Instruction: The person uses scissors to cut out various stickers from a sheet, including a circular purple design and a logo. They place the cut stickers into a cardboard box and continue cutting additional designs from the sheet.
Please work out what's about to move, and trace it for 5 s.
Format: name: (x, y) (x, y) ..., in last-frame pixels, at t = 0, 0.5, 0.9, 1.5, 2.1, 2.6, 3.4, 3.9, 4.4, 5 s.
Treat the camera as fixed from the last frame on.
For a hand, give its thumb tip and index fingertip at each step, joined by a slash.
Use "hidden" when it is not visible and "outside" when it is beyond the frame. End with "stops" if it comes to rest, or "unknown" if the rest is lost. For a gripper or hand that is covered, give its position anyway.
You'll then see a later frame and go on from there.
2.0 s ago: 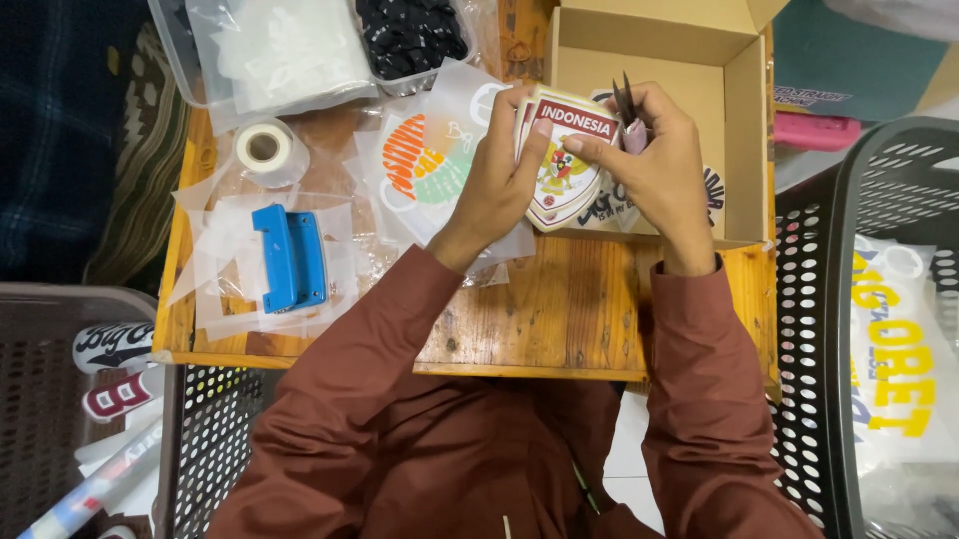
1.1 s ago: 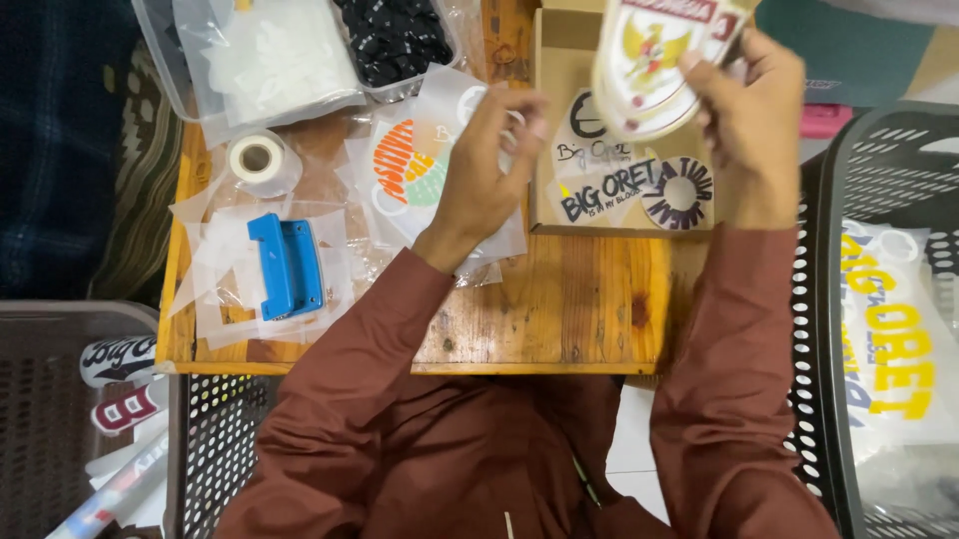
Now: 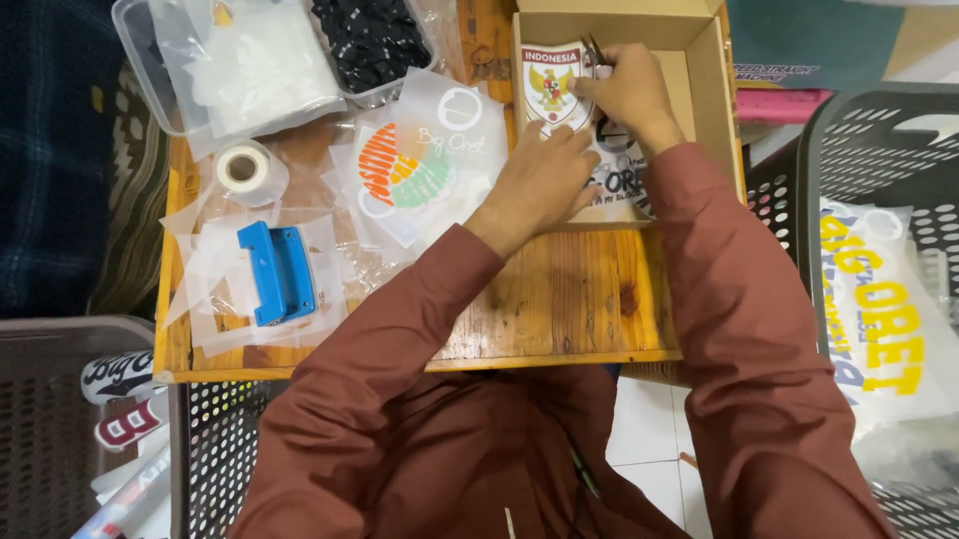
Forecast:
small thread snip scissors: (598, 58) (636, 55) (635, 89) (768, 58) (680, 94) (651, 111) (646, 119) stops
left hand: (601, 190)/(589, 163) (568, 161)/(573, 147) (560, 128)/(564, 128) (566, 126)/(583, 118) (560, 124)/(560, 106) (572, 116)/(551, 72) (585, 121)/(574, 77) (570, 95)/(568, 85) (573, 144)/(590, 99) (575, 133)/(565, 78)
right hand: (569, 86)/(579, 83) (610, 75)/(619, 74) (611, 121)/(626, 105) (736, 45)/(744, 56) (654, 106)/(661, 100) (626, 126)/(640, 122) (627, 132)/(635, 128) stops

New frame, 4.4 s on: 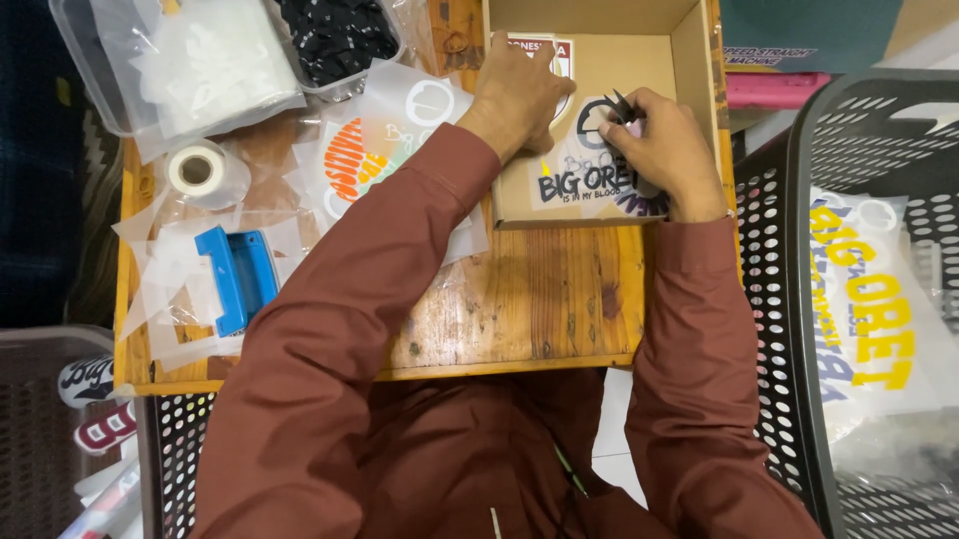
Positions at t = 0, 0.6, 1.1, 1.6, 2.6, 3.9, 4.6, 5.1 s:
stack of Indonesia shield stickers: (542, 72) (545, 75) (540, 77) (538, 77) (518, 62) stops
small thread snip scissors: (625, 114) (626, 113) (625, 114) (623, 113) (633, 95) (752, 83) (562, 71) (537, 91)
translucent sheet with white Big Oret logo: (417, 114) (417, 114) (417, 114) (417, 114) (417, 114) (374, 84) (464, 88) (438, 46)
left hand: (551, 138)/(569, 90) (553, 126)/(543, 67) (541, 122)/(549, 69) (528, 116)/(541, 83) (522, 40)/(541, 18) (358, 87)/(364, 56) (430, 96)/(428, 52) (432, 90)/(416, 85)
right hand: (603, 127)/(616, 123) (602, 127)/(615, 123) (603, 128)/(614, 124) (603, 128)/(615, 123) (609, 110)/(617, 96) (725, 69)/(743, 76) (526, 84)/(532, 67) (506, 102)/(512, 80)

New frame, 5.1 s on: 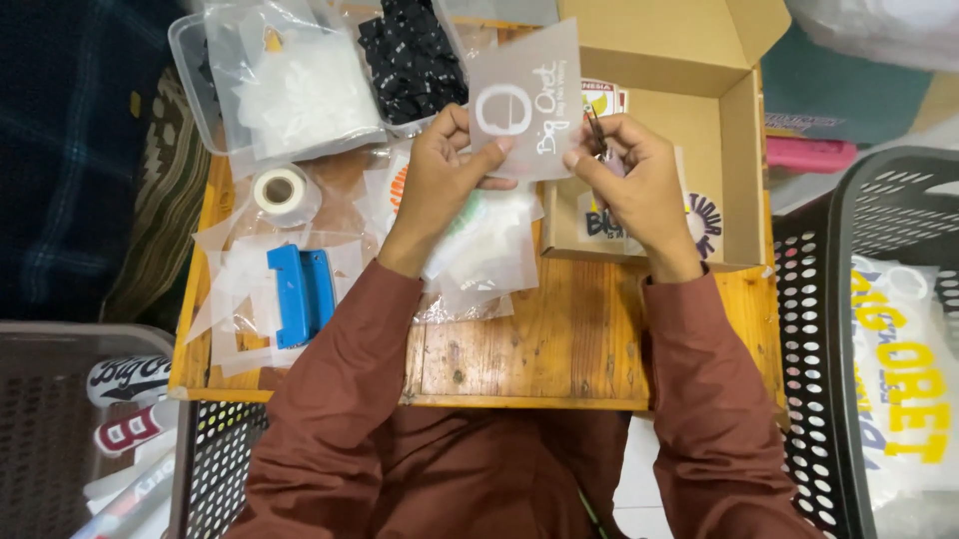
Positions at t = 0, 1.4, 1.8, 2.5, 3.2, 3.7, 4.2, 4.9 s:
small thread snip scissors: (602, 145) (596, 151) (562, 177) (567, 170) (578, 164) stops
translucent sheet with white Big Oret logo: (526, 102) (495, 53) (494, 68) (510, 87) (528, 94) stops
left hand: (509, 138)/(492, 132) (523, 82)/(520, 68) (526, 99)/(519, 74) (543, 118)/(523, 97) (553, 113)/(548, 134) stops
right hand: (572, 153)/(579, 133) (610, 127)/(563, 139) (569, 152)/(531, 158) (574, 150)/(548, 173) (595, 143)/(559, 172) (600, 143)/(560, 161) (599, 146)/(558, 158) (594, 145)/(572, 169)

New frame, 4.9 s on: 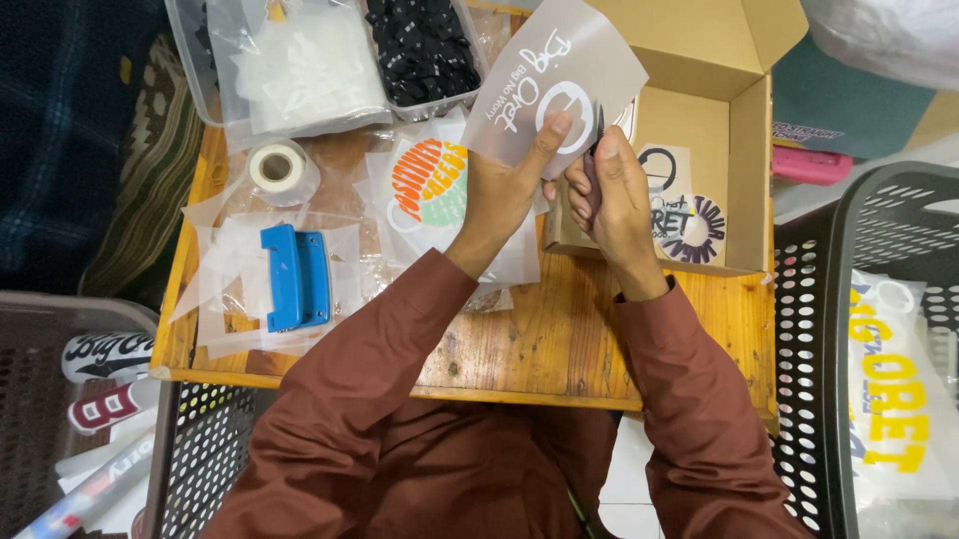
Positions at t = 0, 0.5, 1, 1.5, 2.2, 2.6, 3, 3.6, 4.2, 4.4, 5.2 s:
small thread snip scissors: (593, 154) (597, 153) (598, 154) (600, 152) (606, 149) (608, 147) (612, 149) (614, 148) (614, 147) (614, 147) (655, 130)
translucent sheet with white Big Oret logo: (556, 85) (561, 89) (562, 92) (559, 93) (560, 100) (562, 102) (566, 107) (569, 114) (571, 118) (570, 119) (561, 100)
left hand: (567, 108)/(564, 127) (572, 114)/(569, 131) (574, 118)/(568, 121) (570, 121)/(565, 120) (576, 123)/(572, 129) (577, 125)/(573, 128) (584, 134)/(578, 137) (586, 139)/(581, 145) (593, 144)/(583, 147) (592, 146)/(583, 152) (583, 144)/(568, 136)
right hand: (609, 141)/(584, 164) (615, 139)/(588, 156) (616, 141)/(585, 140) (615, 136)/(590, 156) (618, 132)/(596, 165) (619, 132)/(600, 166) (622, 131)/(609, 168) (623, 130)/(612, 169) (623, 132)/(609, 165) (624, 130)/(609, 164) (652, 122)/(633, 126)

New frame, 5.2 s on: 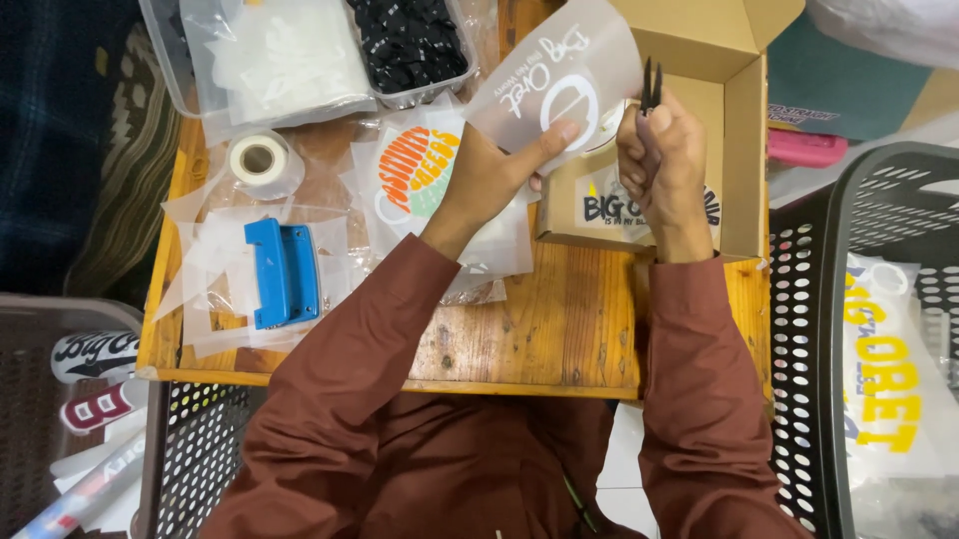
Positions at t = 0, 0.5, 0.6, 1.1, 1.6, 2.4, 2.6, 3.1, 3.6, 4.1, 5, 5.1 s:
small thread snip scissors: (649, 112) (650, 122) (642, 123) (603, 116) (591, 103) (587, 109) (593, 109) (590, 111) (589, 112) (590, 124) stops
translucent sheet with white Big Oret logo: (551, 82) (554, 127) (551, 137) (549, 104) (597, 131) (587, 154) (590, 151) (591, 149) (592, 150) (598, 162) (571, 149) (566, 151)
left hand: (575, 129)/(559, 121) (536, 110)/(546, 74) (545, 125)/(555, 105) (526, 88)/(516, 77) (568, 134)/(567, 123) (564, 127)/(532, 150) (568, 132)/(548, 148) (571, 137)/(556, 155) (571, 141)/(563, 151) (570, 149)/(549, 160) (566, 134)/(551, 95) (566, 135)/(543, 48)
right hand: (646, 105)/(626, 109) (608, 132)/(612, 138) (599, 130)/(606, 140) (612, 117)/(595, 119) (607, 142)/(607, 113) (593, 141)/(602, 161) (603, 140)/(596, 137) (599, 138)/(603, 158) (597, 141)/(606, 160) (598, 149)/(617, 167) (611, 129)/(594, 146) (608, 129)/(607, 159)

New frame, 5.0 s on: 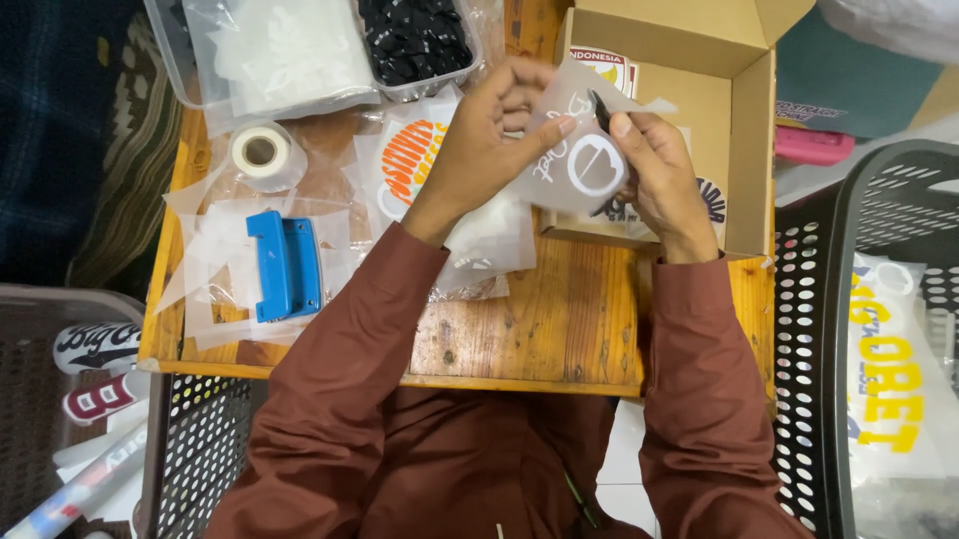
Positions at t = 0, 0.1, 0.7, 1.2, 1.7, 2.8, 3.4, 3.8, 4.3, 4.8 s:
small thread snip scissors: (604, 117) (604, 119) (600, 125) (599, 131) (595, 141) (588, 147) (587, 144) (582, 145) (618, 154) (622, 142)
translucent sheet with white Big Oret logo: (577, 142) (572, 144) (567, 164) (565, 171) (558, 177) (553, 191) (554, 188) (552, 188) (537, 183) (204, 352)
left hand: (572, 127)/(558, 86) (573, 127)/(550, 38) (579, 148)/(590, 91) (581, 158)/(593, 92) (579, 165)/(598, 106) (578, 184)/(603, 132) (577, 183)/(605, 127) (576, 183)/(605, 126) (563, 165)/(584, 104) (193, 332)/(179, 241)
right hand: (618, 122)/(600, 139) (615, 122)/(613, 153) (611, 123)/(623, 171) (608, 128)/(621, 181) (606, 137)/(612, 185) (596, 154)/(609, 195) (593, 149)/(600, 185) (591, 151)/(580, 173) (625, 167)/(607, 174) (619, 156)/(607, 162)

